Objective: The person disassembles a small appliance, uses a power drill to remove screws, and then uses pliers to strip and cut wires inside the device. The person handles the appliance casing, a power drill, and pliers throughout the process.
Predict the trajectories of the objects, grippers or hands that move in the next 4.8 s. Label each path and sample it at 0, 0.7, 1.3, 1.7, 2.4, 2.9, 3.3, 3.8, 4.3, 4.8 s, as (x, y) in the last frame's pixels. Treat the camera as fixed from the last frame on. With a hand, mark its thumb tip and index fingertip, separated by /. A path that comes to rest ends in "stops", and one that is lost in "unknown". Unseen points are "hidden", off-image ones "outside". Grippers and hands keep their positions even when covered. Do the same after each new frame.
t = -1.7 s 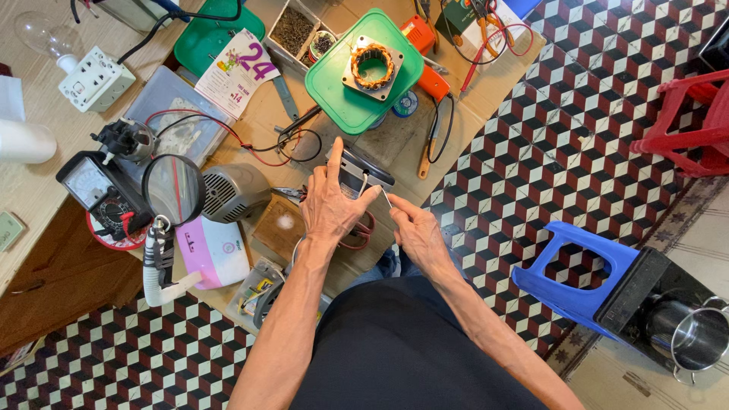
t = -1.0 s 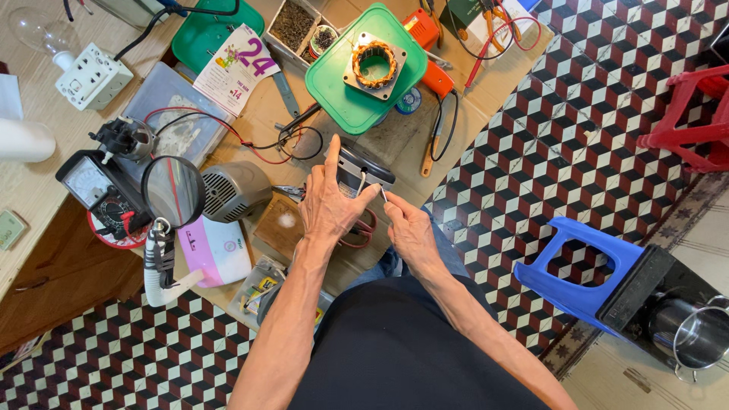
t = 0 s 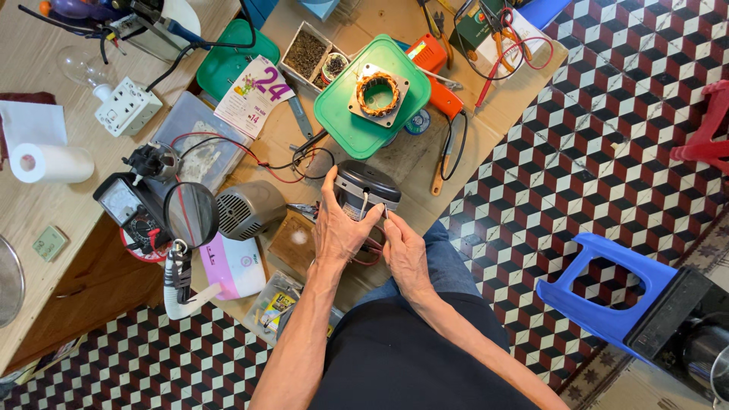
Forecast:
grey appliance stand with black base: (364, 191) (366, 188) (364, 188) (357, 192) (342, 206) (345, 209) (344, 207) (343, 204) (347, 202) (350, 200)
thin metal rod tool: (386, 213) (385, 210) (383, 207) (391, 220) hidden hidden hidden hidden hidden (392, 179)
left hand: (381, 210)/(330, 168) (372, 192)/(334, 159) (362, 184)/(333, 161) (363, 187)/(332, 165) (366, 203)/(332, 179) (368, 206)/(333, 183) (369, 204)/(332, 181) (365, 202)/(327, 181) (365, 199)/(332, 181) (359, 194)/(323, 172)
right hand: (388, 222)/(379, 210) (386, 218)/(377, 207) (385, 218)/(377, 208) (394, 230)/(390, 232) (359, 211)/(356, 187) (361, 213)/(358, 189) (360, 213)/(355, 189) (360, 203)/(362, 179) (364, 199)/(378, 180) (384, 196)/(390, 181)

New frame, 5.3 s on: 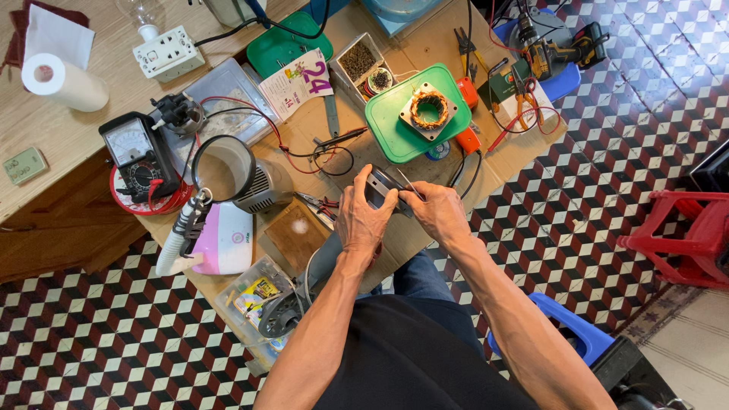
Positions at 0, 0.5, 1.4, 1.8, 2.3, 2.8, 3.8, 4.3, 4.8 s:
grey appliance stand with black base: (380, 194) (384, 194) (390, 200) (389, 198) (390, 198) (391, 196) (385, 182) (377, 181) (371, 177)
thin metal rod tool: (408, 182) (412, 183) hidden hidden hidden hidden (442, 184) (427, 204) (420, 188)
left hand: (395, 193)/(367, 165) (402, 199)/(376, 167) (409, 210)/(384, 174) (408, 208)/(382, 173) (412, 208)/(388, 176) (415, 213)/(392, 177) (390, 180)/(365, 153) (377, 172)/(355, 146) (359, 158)/(345, 140)
right hand: (405, 194)/(405, 189) (408, 190)/(412, 179) (415, 202)/(409, 191) (409, 204)/(405, 200) (413, 204)/(417, 190) (414, 201)/(418, 188) (441, 201)/(430, 201) (442, 213)/(435, 212) (436, 194)/(429, 192)

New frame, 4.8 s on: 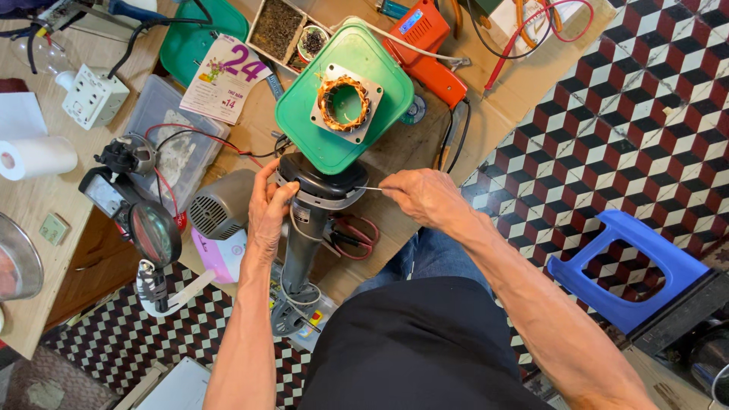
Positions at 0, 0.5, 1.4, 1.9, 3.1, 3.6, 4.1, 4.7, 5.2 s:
grey appliance stand with black base: (319, 194) (316, 195) (319, 194) (313, 198) (321, 194) (323, 200) (330, 194) (335, 198) (327, 203)
thin metal rod tool: (370, 189) (369, 178) (360, 193) (358, 200) (373, 197) hidden hidden (399, 184) (391, 155)
left hand: (292, 186)/(282, 163) (295, 186)/(282, 163) (301, 188)/(283, 163) (297, 188)/(278, 165) (315, 190)/(289, 166) (319, 201)/(292, 174) (328, 194)/(295, 185) (340, 183)/(315, 196) (331, 198)/(322, 215)
right hand: (388, 191)/(384, 188) (396, 176)/(383, 171) (391, 196)/(370, 189) (369, 209)/(370, 204) (377, 205)/(376, 193) (384, 203)/(366, 180) (396, 188)/(373, 172) (418, 176)/(404, 177) (396, 162)/(398, 173)

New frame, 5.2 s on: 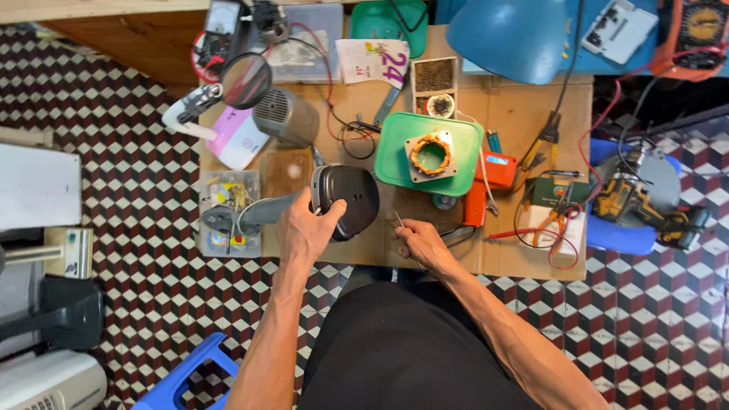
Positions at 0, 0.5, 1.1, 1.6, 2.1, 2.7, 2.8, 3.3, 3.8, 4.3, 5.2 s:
grey appliance stand with black base: (336, 203) (237, 230) (229, 228) (269, 208) (292, 201) (323, 202) (320, 206) (303, 183) (274, 203) (231, 236) (230, 235)
thin metal rod tool: (400, 220) (308, 191) (342, 194) (361, 196) hidden hidden hidden hidden hidden hidden hidden
yellow and black cordless drill: (638, 205) (638, 205) (638, 205) (638, 205) (638, 205) (629, 187) (626, 187) (662, 198) (559, 238) (398, 221) (376, 223)
left hand: (343, 205)/(323, 203) (199, 252)/(199, 224) (192, 251)/(184, 226) (271, 224)/(246, 209) (300, 214)/(273, 203) (333, 203)/(311, 180) (331, 206)/(309, 179) (315, 200)/(289, 186) (271, 222)/(255, 207) (220, 266)/(213, 249) (222, 267)/(220, 251)
right hand: (397, 228)/(390, 234) (304, 197)/(288, 196) (289, 197)/(286, 184) (349, 209)/(352, 204) (452, 216)/(446, 223) (613, 213)/(643, 179) (619, 209)/(643, 173) (645, 219)/(697, 188) (485, 262)/(494, 227) (382, 263)/(380, 235) (371, 263)/(369, 240)

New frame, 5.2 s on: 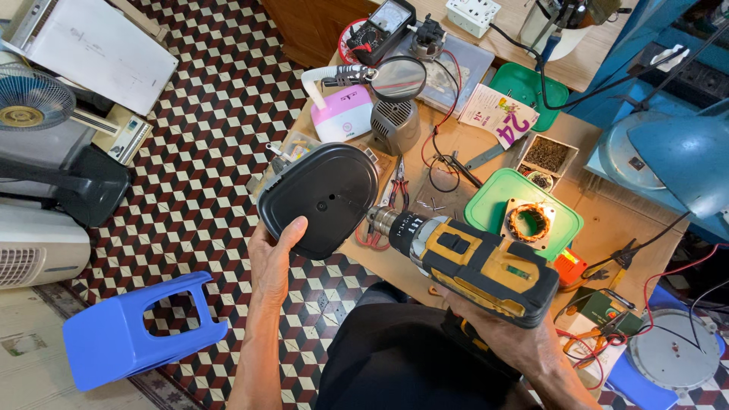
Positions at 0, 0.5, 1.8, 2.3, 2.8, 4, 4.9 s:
grey appliance stand with black base: (318, 199) (325, 208) (364, 216) (355, 218) (345, 216) (350, 211) (377, 208)
yellow and black cordless drill: (478, 268) (464, 273) (512, 285) (506, 275) (464, 282) (487, 274) (520, 273)
left hand: (301, 223)/(297, 207) (311, 230)/(306, 213) (364, 237)/(346, 210) (351, 238)/(339, 215) (337, 238)/(327, 216) (349, 235)/(335, 208) (380, 228)/(361, 194)
right hand: (442, 298)/(448, 276) (436, 302)/(439, 277) (472, 296)/(470, 285) (466, 293)/(473, 282) (454, 304)/(460, 267) (450, 284)/(452, 293) (483, 277)/(486, 274)

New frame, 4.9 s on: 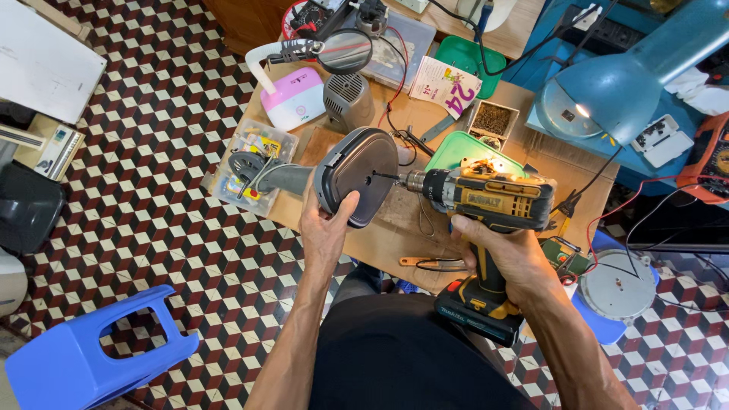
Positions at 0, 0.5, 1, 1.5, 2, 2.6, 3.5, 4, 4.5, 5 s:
grey appliance stand with black base: (350, 178) (360, 178) (363, 176) (362, 173) (335, 145) (328, 159) (363, 169) (384, 185) (390, 195) (393, 195)
yellow and black cordless drill: (487, 211) (501, 215) (505, 216) (518, 219) (491, 233) (422, 247) (567, 344) (593, 282) (566, 258) (570, 254)
left hand: (355, 196)/(333, 167) (368, 192)/(345, 163) (372, 190)/(351, 161) (368, 187)/(343, 158) (335, 161)/(319, 142) (328, 177)/(311, 154) (370, 190)/(344, 161) (394, 204)/(364, 181) (405, 212)/(372, 191) (409, 213)/(381, 190)
right hand: (456, 224)/(458, 223) (468, 223)/(470, 219) (473, 225)/(473, 223) (485, 224)/(481, 220) (457, 245)/(459, 241) (416, 267)/(435, 232) (525, 340)/(529, 332) (566, 276)/(562, 270) (549, 258)/(552, 256) (421, 248)/(429, 229)

